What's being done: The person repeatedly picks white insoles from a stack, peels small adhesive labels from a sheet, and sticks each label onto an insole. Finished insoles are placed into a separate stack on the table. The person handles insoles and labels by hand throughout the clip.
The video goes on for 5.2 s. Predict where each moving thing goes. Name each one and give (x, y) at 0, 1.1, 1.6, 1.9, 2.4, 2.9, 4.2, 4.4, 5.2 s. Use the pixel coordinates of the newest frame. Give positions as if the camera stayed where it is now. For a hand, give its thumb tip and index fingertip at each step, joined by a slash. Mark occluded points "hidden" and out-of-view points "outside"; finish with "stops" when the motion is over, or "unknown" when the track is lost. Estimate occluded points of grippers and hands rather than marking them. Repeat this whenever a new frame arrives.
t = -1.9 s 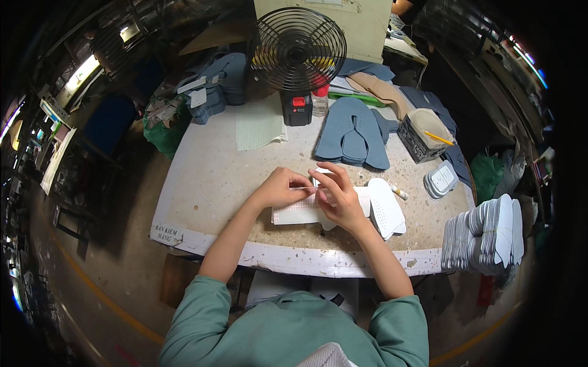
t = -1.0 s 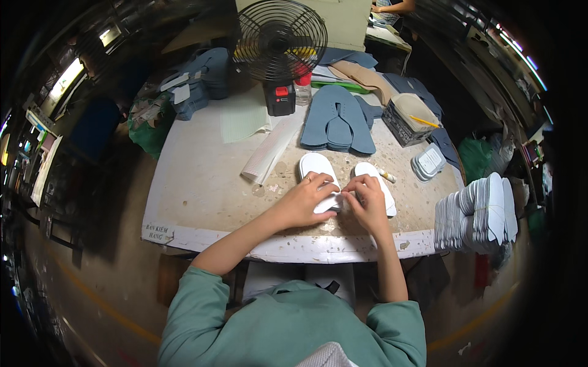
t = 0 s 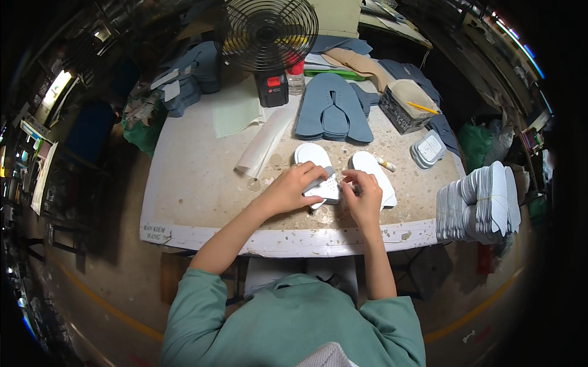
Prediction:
stack of white perforated insoles: (317, 172) (313, 173) (316, 172) (315, 172) (314, 170) (313, 170) (309, 168) (310, 169) (316, 189)
left hand: (318, 194)/(324, 177) (313, 184)/(320, 175) (319, 192)/(329, 179) (317, 190)/(319, 177) (319, 202)/(323, 181) (323, 200)/(327, 185) (312, 192)/(319, 180) (314, 198)/(321, 182) (256, 153)/(245, 145)
right hand: (340, 185)/(342, 174) (324, 189)/(328, 179) (341, 185)/(344, 171) (340, 185)/(347, 175) (344, 182)/(347, 158) (343, 184)/(343, 145) (328, 187)/(336, 175) (344, 177)/(353, 167) (390, 182)/(391, 170)

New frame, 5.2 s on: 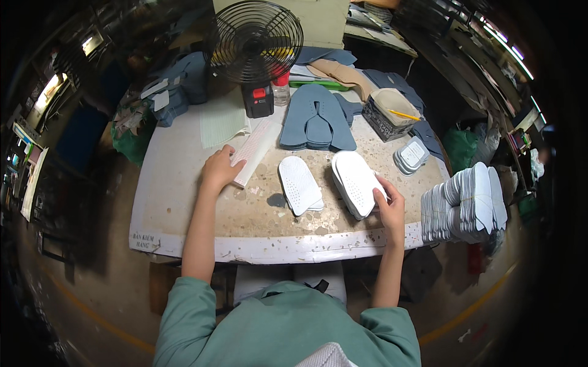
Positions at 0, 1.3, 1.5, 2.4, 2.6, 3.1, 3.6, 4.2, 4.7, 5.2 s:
sheet of small adhesive labels: (254, 153) (279, 187) (279, 187) (254, 140) (248, 147) stops
stack of white perforated insoles: (300, 184) (300, 184) (300, 184) (300, 184) (300, 184) (296, 180) (293, 178) (298, 178) (296, 176) (313, 178)
left hand: (242, 163)/(231, 155) (275, 172)/(277, 172) (276, 172)/(278, 173) (238, 144)/(233, 137) (287, 178)/(286, 162) (302, 202)/(311, 190) (303, 207)/(306, 189) (304, 209)/(310, 191) (298, 208)/(302, 192) (292, 184)/(292, 159)
right hand: (374, 188)/(374, 177) (296, 168)/(298, 162) (297, 168)/(298, 162) (321, 163)/(324, 145) (324, 192)/(328, 187) (323, 192)/(325, 190) (320, 194)/(319, 188) (323, 194)/(323, 174) (310, 200)/(311, 181) (305, 209)/(297, 184)

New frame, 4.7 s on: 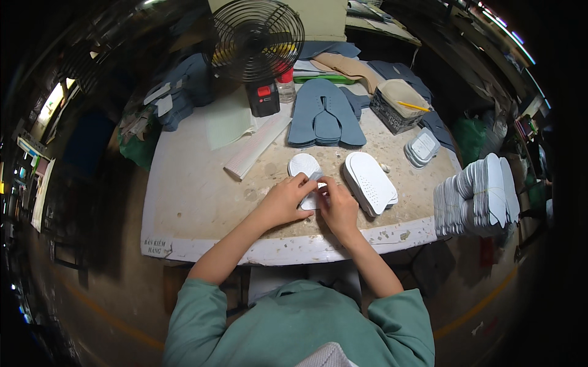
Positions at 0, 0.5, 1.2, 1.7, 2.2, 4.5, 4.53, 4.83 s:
stack of white insoles: (369, 183) (369, 183) (369, 183) (349, 194) (335, 197) (323, 170) (318, 165) (276, 133)
left hand: (309, 207)/(313, 190) (302, 183)/(301, 157) (302, 176)/(304, 177) (313, 191)/(311, 164) (319, 213)/(321, 175) (326, 186)/(320, 160) (321, 177)/(315, 154) (265, 143)/(289, 130)
right hand: (322, 198)/(321, 178) (316, 207)/(307, 182) (384, 182)/(392, 174) (350, 199)/(358, 177) (369, 173)/(368, 154) (387, 82)/(380, 76) (380, 85)/(373, 75) (317, 107)/(305, 104)

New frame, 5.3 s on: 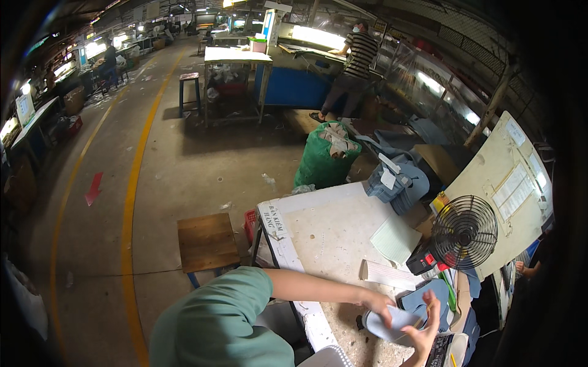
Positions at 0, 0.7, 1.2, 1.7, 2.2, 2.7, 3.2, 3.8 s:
stack of white insoles: (392, 324) (398, 299) (380, 314) outside hidden hidden hidden hidden
small bundle of grey-white insoles: outside outside outside outside outside outside outside (383, 299)
white handwritten paper slip: outside outside outside outside outside outside outside (386, 305)
left hand: (388, 326)/(393, 318) (397, 281)/(406, 287) (381, 309)/(386, 304) (383, 319)/(385, 318) (375, 325)/(378, 325) (378, 320)/(378, 321) (385, 331)/(384, 337) (388, 297)/(389, 300)
right hand: (400, 330)/(431, 291) (419, 325)/(426, 292) (395, 321)/(413, 303) outside unknown

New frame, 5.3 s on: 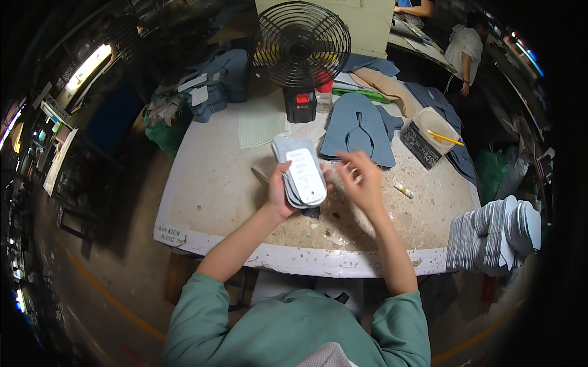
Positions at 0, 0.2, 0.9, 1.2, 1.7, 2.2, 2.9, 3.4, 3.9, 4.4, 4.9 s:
small bundle of grey-white insoles: (299, 172) (306, 182) (305, 179) (305, 180) (305, 179) (304, 176) (301, 182) (275, 157) (309, 178) (299, 181) (299, 175)
white handwritten paper slip: (306, 174) (319, 180) (364, 172) stops
white size tag marked 39: hidden hidden hidden (328, 176) (367, 147) stops
white perforated insole: hidden hidden hidden hidden (323, 167) (346, 162) (324, 182) (327, 219) stops
white perforated insole: hidden hidden hidden hidden hidden hidden hidden hidden (332, 165) (324, 175) (333, 171)
left hand: (285, 159)/(310, 154) (301, 170)/(319, 168) (306, 173)/(317, 169) (312, 183)/(316, 172) (306, 174)/(315, 169) (304, 186)/(310, 167) (312, 192)/(319, 176) (272, 161)/(281, 141) (305, 185)/(315, 171) (307, 194)/(318, 173) (300, 189)/(307, 168)
right hand: (337, 172)/(339, 157) (310, 197)/(319, 169) (311, 192)/(319, 169) (326, 186)/(327, 163) (319, 179)/(323, 165) (360, 155)/(356, 149) (333, 177)/(339, 168) (334, 176)/(337, 165) (339, 173)/(340, 161) (338, 172)/(337, 160) (343, 169)/(348, 164)

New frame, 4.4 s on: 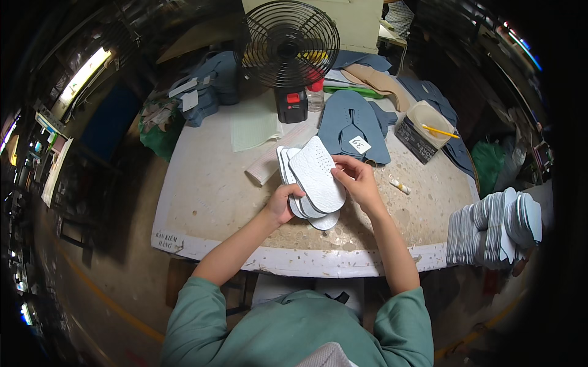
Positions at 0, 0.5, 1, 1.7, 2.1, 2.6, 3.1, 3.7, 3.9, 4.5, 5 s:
small bundle of grey-white insoles: (293, 182) (293, 175) (270, 157) (299, 174) (286, 175) (245, 145) (301, 175) (298, 178) (286, 167) (288, 176) (274, 160)
white perforated insole: (318, 174) (327, 170) (314, 198) (322, 216) (322, 216) hidden hidden hidden hidden hidden hidden
white perforated insole: hidden hidden (276, 153) (342, 153) (313, 170) (315, 197) (324, 220) (324, 220) (324, 220) (324, 220) hidden
white perforated insole: hidden hidden hidden hidden hidden (251, 142) (313, 170) (326, 169) (312, 179) (316, 177) (320, 200)
left hand: (301, 194)/(312, 173) (295, 190)/(301, 169) (259, 163)/(276, 136) (295, 189)/(301, 166) (298, 190)/(303, 166) (248, 154)/(251, 130) (297, 171)/(309, 163) (285, 160)/(304, 156) (292, 162)/(308, 160) (289, 160)/(307, 160) (255, 149)/(275, 139)
right hand: (332, 171)/(330, 159) (337, 168)/(342, 162) (327, 184)/(328, 171) (347, 162)/(346, 150) (331, 174)/(330, 158) (328, 191)/(327, 184) (309, 187)/(315, 168) (342, 162)/(337, 155) (325, 177)/(326, 164) (331, 170)/(334, 162) (330, 176)/(334, 166)

